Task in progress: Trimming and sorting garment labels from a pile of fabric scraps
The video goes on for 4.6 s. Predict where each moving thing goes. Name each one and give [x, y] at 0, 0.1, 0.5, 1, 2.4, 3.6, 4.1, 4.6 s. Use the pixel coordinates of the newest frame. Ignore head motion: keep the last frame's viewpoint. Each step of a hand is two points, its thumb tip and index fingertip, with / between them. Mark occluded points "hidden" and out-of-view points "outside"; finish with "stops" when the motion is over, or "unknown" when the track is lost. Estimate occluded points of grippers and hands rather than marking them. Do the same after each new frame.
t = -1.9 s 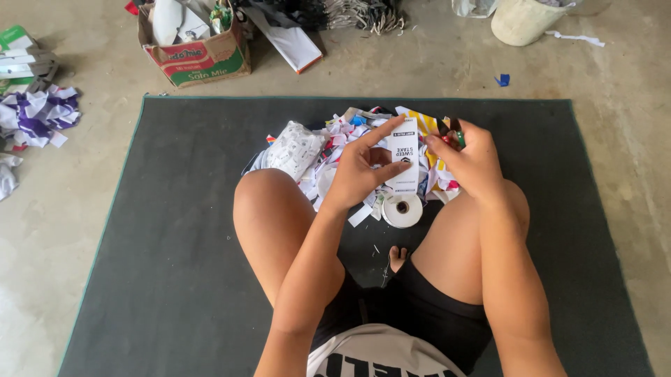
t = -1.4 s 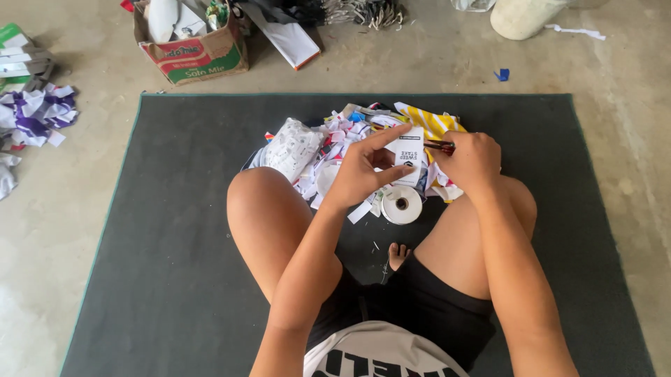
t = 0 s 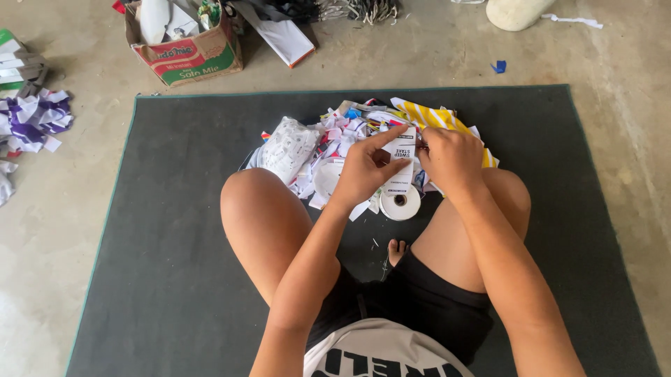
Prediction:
red and black thread snips: [423, 145] [422, 145] [421, 143] [421, 143] [419, 144] [500, 124] [488, 111] [458, 118]
white printed label strip: [401, 158] [402, 158] [400, 158] [400, 157] [402, 158] [420, 166] [446, 131] [419, 130]
left hand: [406, 163]/[407, 127] [406, 164]/[407, 128] [403, 163]/[404, 129] [401, 163]/[402, 130] [405, 164]/[407, 129] [381, 210]/[402, 187] [342, 174]/[343, 167] [377, 141]/[371, 121]
right hand: [426, 146]/[431, 147] [424, 147]/[430, 147] [424, 146]/[429, 146] [425, 148]/[429, 146] [427, 146]/[427, 146] [494, 93]/[471, 96] [462, 106]/[454, 111] [432, 112]/[421, 114]

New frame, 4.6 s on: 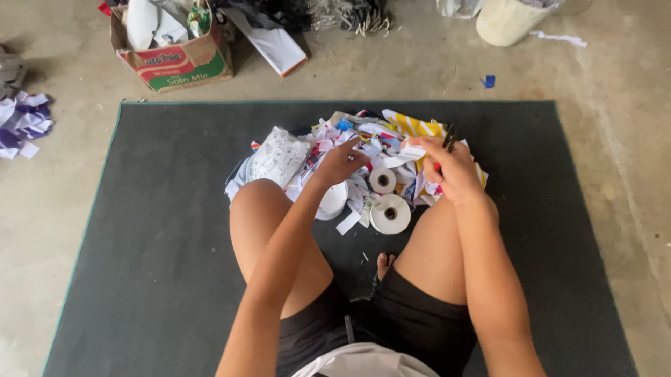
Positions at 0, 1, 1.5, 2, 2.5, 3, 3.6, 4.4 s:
red and black thread snips: [448, 143] [472, 141] [422, 161] [415, 166] [410, 167] stops
white printed label strip: [409, 154] [416, 176] [386, 173] [389, 177] [388, 179] stops
left hand: [367, 161]/[360, 140] [403, 216]/[418, 187] [389, 177]/[388, 142] [393, 177]/[395, 146] [395, 179]/[398, 147] [395, 181]/[398, 147] [394, 181]/[399, 148] [397, 183]/[404, 154]
right hand: [422, 137]/[411, 137] [449, 128]/[434, 124] [411, 161]/[424, 160] [409, 163]/[423, 173] [407, 163]/[421, 179] [410, 168]/[416, 173] [411, 165]/[415, 170] [411, 168]/[417, 176]

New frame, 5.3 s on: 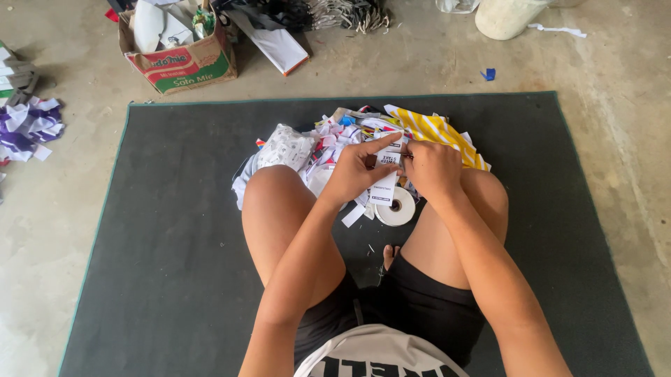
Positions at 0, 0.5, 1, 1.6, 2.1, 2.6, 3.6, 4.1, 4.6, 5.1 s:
red and black thread snips: [406, 154] [405, 155] [404, 154] [404, 154] [404, 155] [441, 134] [498, 130] [502, 133] [481, 133] [453, 141]
white printed label strip: [387, 168] [386, 168] [386, 169] [386, 169] [387, 170] [378, 160] [417, 177] [452, 137] [430, 142] [412, 175]
left hand: [393, 169]/[398, 138] [394, 170]/[400, 137] [393, 170]/[398, 139] [393, 170]/[398, 140] [395, 171]/[398, 138] [383, 160]/[381, 123] [375, 222]/[400, 203] [344, 178]/[352, 160] [354, 177]/[353, 158] [403, 176]/[392, 130]
right hand: [410, 156]/[413, 159] [410, 155]/[412, 158] [410, 155]/[412, 159] [412, 155]/[413, 158] [413, 157]/[411, 157] [415, 130]/[416, 119] [489, 108]/[472, 103] [487, 113]/[476, 109] [456, 118]/[446, 112] [430, 135]/[407, 122]

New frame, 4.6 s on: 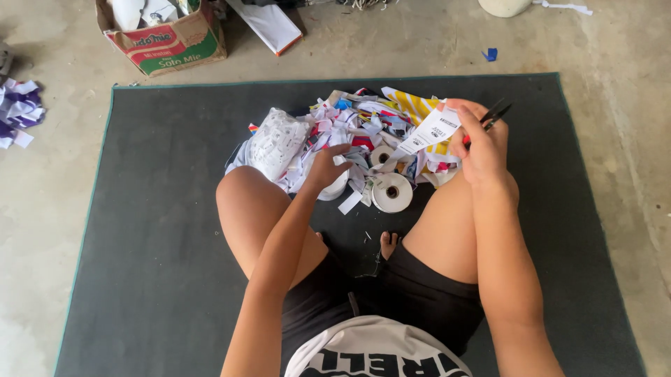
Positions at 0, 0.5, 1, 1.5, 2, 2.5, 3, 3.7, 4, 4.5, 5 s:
red and black thread snips: [486, 120] [459, 130] [468, 115] [447, 127] [425, 143] [416, 142] [415, 144] [415, 145] [415, 145] [414, 146] [453, 132]
white printed label strip: [433, 130] [413, 166] [426, 172] [403, 172] [396, 161] [398, 163] [400, 164] [399, 165] [400, 165] [400, 165] [405, 172]
left hand: [352, 164]/[351, 145] [405, 167]/[393, 118] [416, 188]/[427, 161] [398, 163]/[408, 140] [396, 156]/[400, 127] [398, 161]/[403, 130] [400, 161]/[404, 131] [400, 163]/[404, 132] [401, 163]/[407, 132] [401, 164]/[404, 131] [410, 173]/[416, 136]
right hand: [461, 105]/[451, 98] [434, 124]/[409, 109] [449, 98]/[431, 91] [428, 134]/[437, 134] [426, 145]/[436, 144] [418, 148]/[425, 148] [421, 148]/[426, 150] [423, 147]/[426, 151] [422, 149]/[424, 151] [419, 146]/[422, 149] [437, 130]/[417, 118]

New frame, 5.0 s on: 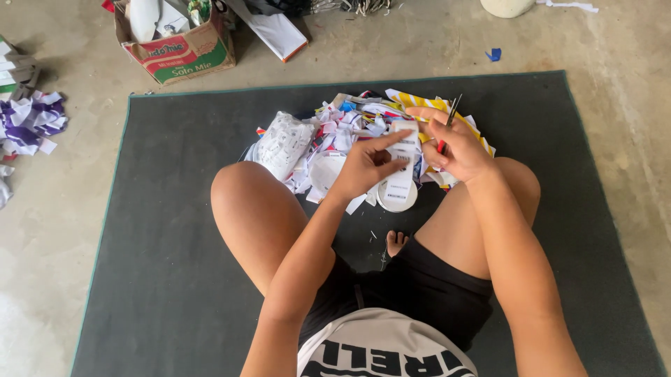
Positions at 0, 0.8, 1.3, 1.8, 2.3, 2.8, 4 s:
red and black thread snips: [449, 125] [498, 110] [484, 112] [444, 118] [455, 112] [443, 137] [422, 141]
white printed label strip: [402, 163] [420, 140] [438, 129] [412, 129] [417, 161] [401, 160] [404, 157]
left hand: [406, 164]/[411, 128] [380, 174]/[389, 149] [343, 170]/[346, 155] [405, 137]/[390, 106] [416, 177]/[426, 152] [406, 162]/[411, 125] [405, 166]/[408, 127]
right hand: [432, 123]/[414, 112] [482, 93]/[470, 95] [463, 98]/[454, 98] [419, 111]/[409, 106] [433, 100]/[422, 98] [419, 137]/[439, 145] [426, 146]/[428, 144]

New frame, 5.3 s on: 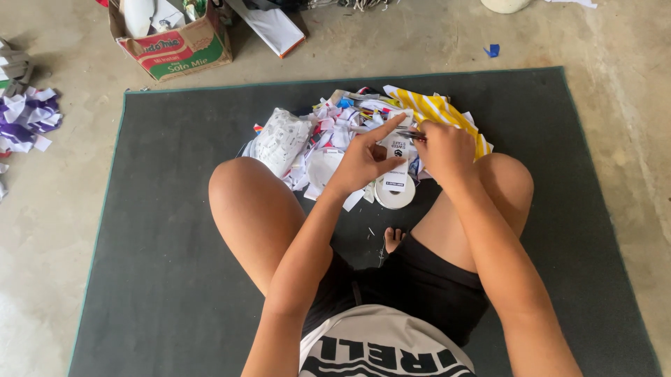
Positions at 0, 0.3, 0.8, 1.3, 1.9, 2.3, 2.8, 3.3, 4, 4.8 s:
red and black thread snips: [413, 135] [455, 122] [439, 132] [440, 134] [435, 135] [430, 131] [412, 132] [411, 133] [411, 132] [445, 123]
left hand: [397, 160]/[400, 120] [400, 158]/[402, 114] [403, 158]/[405, 117] [398, 145]/[399, 132] [394, 139]/[397, 134] stops
right hand: [419, 139]/[425, 134] [433, 116]/[424, 105] [409, 145]/[409, 141] [410, 141]/[408, 138] [408, 139]/[408, 135] [429, 131]/[438, 139] [417, 119]/[430, 135] [417, 123]/[429, 136] [418, 116]/[427, 134] [423, 117]/[440, 126]

